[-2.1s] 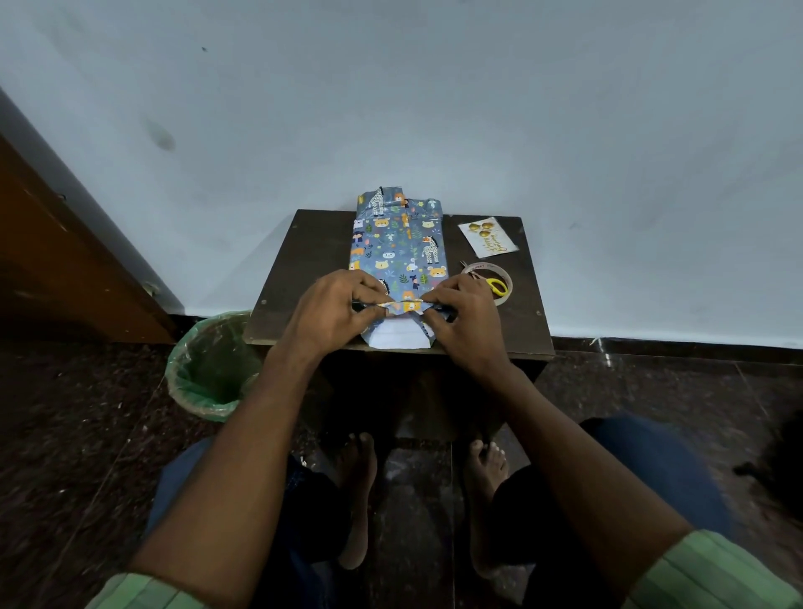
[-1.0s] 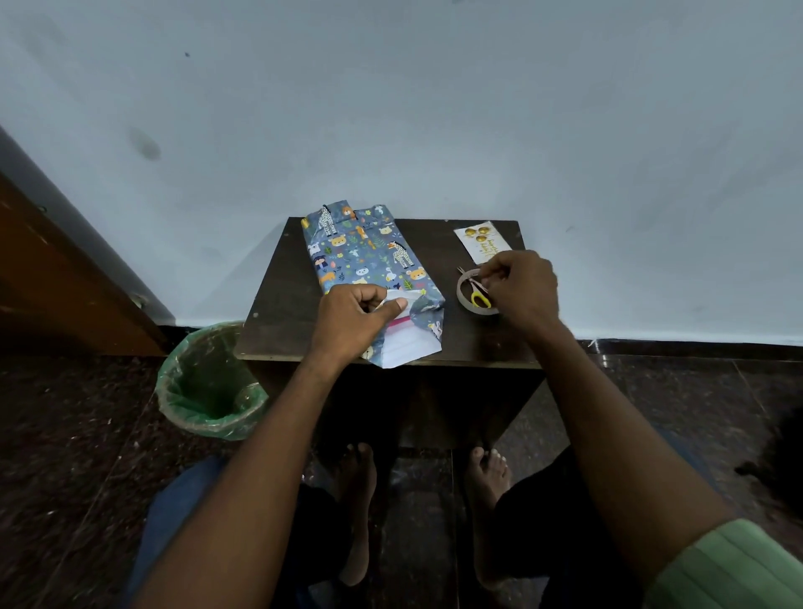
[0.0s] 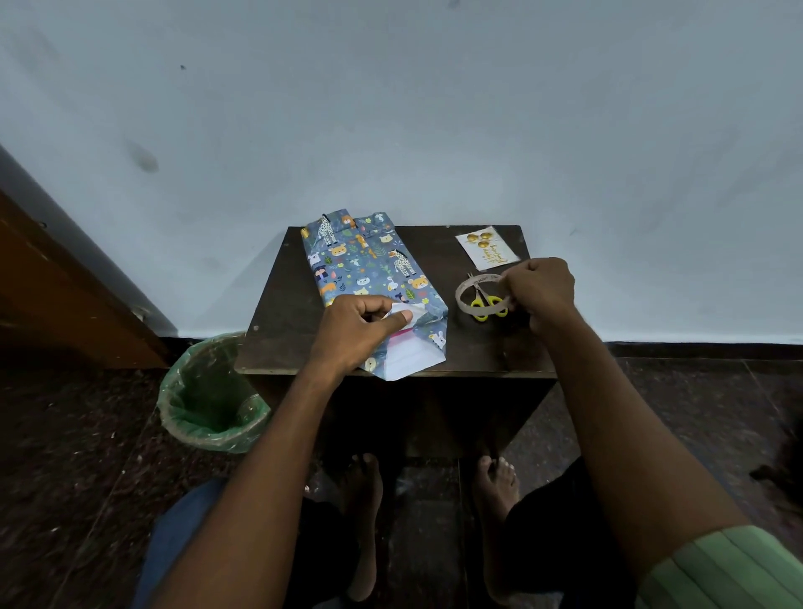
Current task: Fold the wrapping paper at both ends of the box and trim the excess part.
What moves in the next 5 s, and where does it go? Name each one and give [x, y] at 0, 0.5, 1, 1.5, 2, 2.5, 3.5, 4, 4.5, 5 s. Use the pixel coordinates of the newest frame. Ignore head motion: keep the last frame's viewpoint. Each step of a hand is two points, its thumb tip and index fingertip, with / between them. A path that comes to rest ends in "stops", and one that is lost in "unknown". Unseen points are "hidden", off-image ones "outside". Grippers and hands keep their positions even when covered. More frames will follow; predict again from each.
clear tape roll: [483, 295] [482, 254] [453, 277] stops
yellow-handled scissors: [484, 301] [484, 301] [484, 306] [472, 321] [444, 299] [435, 299] [451, 310] stops
left hand: [411, 311]/[390, 328] [408, 313]/[382, 334] [409, 315]/[380, 337] [412, 311]/[411, 313] [412, 312]/[412, 319] [415, 304]/[409, 308] [417, 311]/[412, 302] stops
right hand: [511, 287]/[502, 285] [498, 270]/[496, 265] [481, 316]/[495, 309] [467, 331]/[479, 326] [437, 309]/[450, 307] [446, 312]/[440, 293] [461, 318]/[439, 292] stops

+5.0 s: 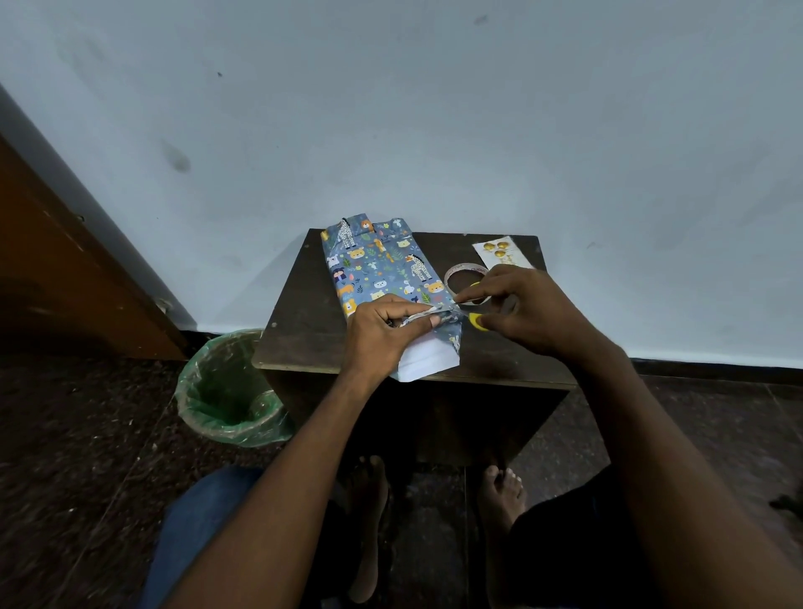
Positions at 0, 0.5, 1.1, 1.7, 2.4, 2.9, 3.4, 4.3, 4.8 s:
left hand: [432, 319]/[429, 306] [434, 319]/[430, 305] [430, 314]/[430, 301] [399, 319]/[416, 307] [437, 322]/[428, 314] stops

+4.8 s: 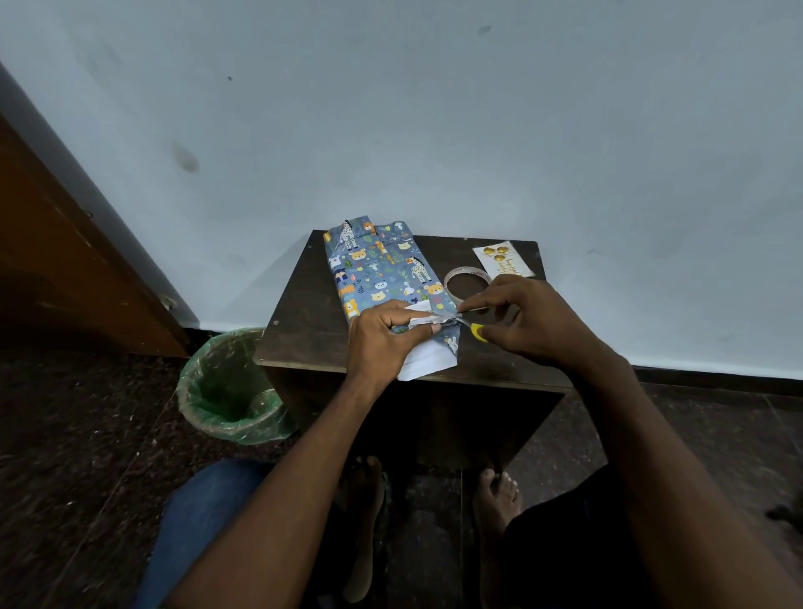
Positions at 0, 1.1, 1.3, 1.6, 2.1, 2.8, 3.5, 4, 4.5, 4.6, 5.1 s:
yellow-handled scissors: [468, 324] [465, 328] [465, 328] [461, 328] [456, 329] [452, 330] [448, 331] [450, 327] [481, 307] [494, 292] [487, 297]
thin wrapping paper scrap: hidden hidden hidden hidden hidden hidden hidden hidden [404, 290] [423, 307] [451, 310]
left hand: [432, 324]/[430, 312] [429, 327]/[430, 316] [430, 327]/[430, 317] [431, 327]/[431, 316] [432, 327]/[430, 316] [432, 329]/[428, 316] [430, 330]/[427, 316] [416, 317]/[423, 312] [399, 287]/[406, 291] [417, 307]/[422, 309] [445, 306]/[451, 305]
right hand: [476, 332]/[456, 305] [476, 334]/[454, 316] [475, 333]/[454, 314] [470, 334]/[450, 313] [466, 336]/[446, 314] [464, 336]/[440, 315] [458, 336]/[437, 317] [458, 334]/[439, 314] [488, 317]/[476, 296] [502, 305]/[494, 285] [487, 298]/[487, 291]

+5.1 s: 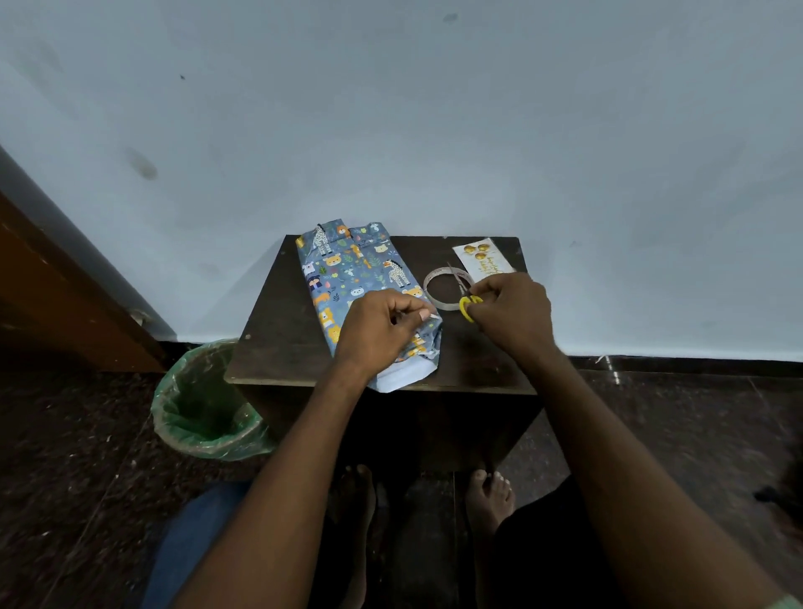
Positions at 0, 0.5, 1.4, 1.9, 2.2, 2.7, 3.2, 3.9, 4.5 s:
yellow-handled scissors: [467, 300] [471, 291] hidden hidden hidden [490, 319] stops
thin wrapping paper scrap: [430, 315] [443, 248] [434, 249] stops
left hand: [424, 311]/[430, 310] [430, 242]/[437, 247] [388, 291]/[403, 284] [373, 318]/[378, 310] [350, 325]/[350, 311] [353, 365]/[361, 327] [343, 375]/[351, 323] [348, 311]/[348, 291] [348, 308]/[346, 290]
right hand: [467, 301]/[467, 293] [473, 300]/[482, 305] [477, 318]/[486, 315] [473, 314]/[480, 308] [446, 314]/[423, 303] [430, 334]/[420, 309] [436, 336]/[418, 316] [432, 301]/[428, 277] [428, 293]/[422, 280]

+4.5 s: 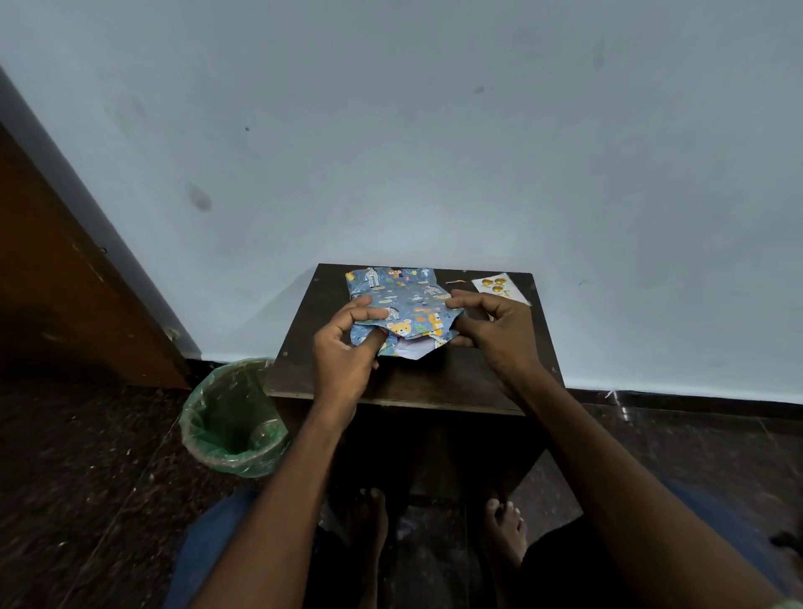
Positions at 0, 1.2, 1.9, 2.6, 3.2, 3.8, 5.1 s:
box in blue animal-print wrapping paper: [403, 308] [404, 314] [404, 330] [403, 328] stops
left hand: [383, 330]/[384, 313] [381, 343]/[394, 327] [398, 395]/[414, 379] [409, 395]/[409, 378] [407, 391]/[411, 379] [408, 388]/[404, 373] [405, 391]/[399, 385]
right hand: [454, 319]/[450, 307] [464, 332]/[447, 315] [446, 385]/[439, 375] [440, 386]/[440, 374] [438, 383]/[462, 368] [436, 378]/[463, 367] [445, 376]/[440, 382]

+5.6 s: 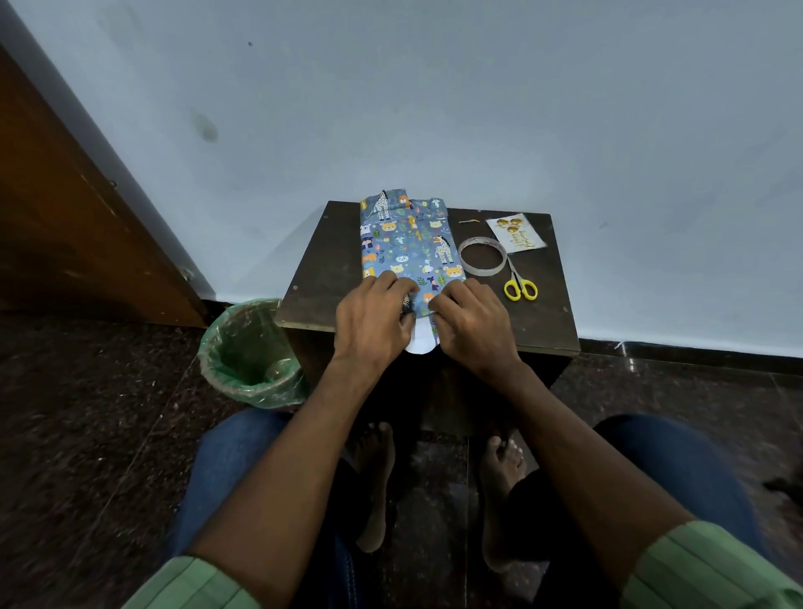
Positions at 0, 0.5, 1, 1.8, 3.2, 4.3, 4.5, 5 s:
left hand: [409, 314]/[409, 291] [409, 320]/[405, 307] [407, 330]/[398, 329] [413, 322]/[404, 317] [406, 331]/[402, 314] [397, 348]/[405, 324] [404, 341]/[406, 332] [396, 333]/[404, 325]
right hand: [445, 307]/[444, 311] [438, 302]/[441, 300] [445, 300]/[445, 308] [447, 316]/[445, 318] [443, 315]/[448, 320] [443, 314]/[449, 320] [441, 317]/[450, 324] [439, 333]/[442, 322]

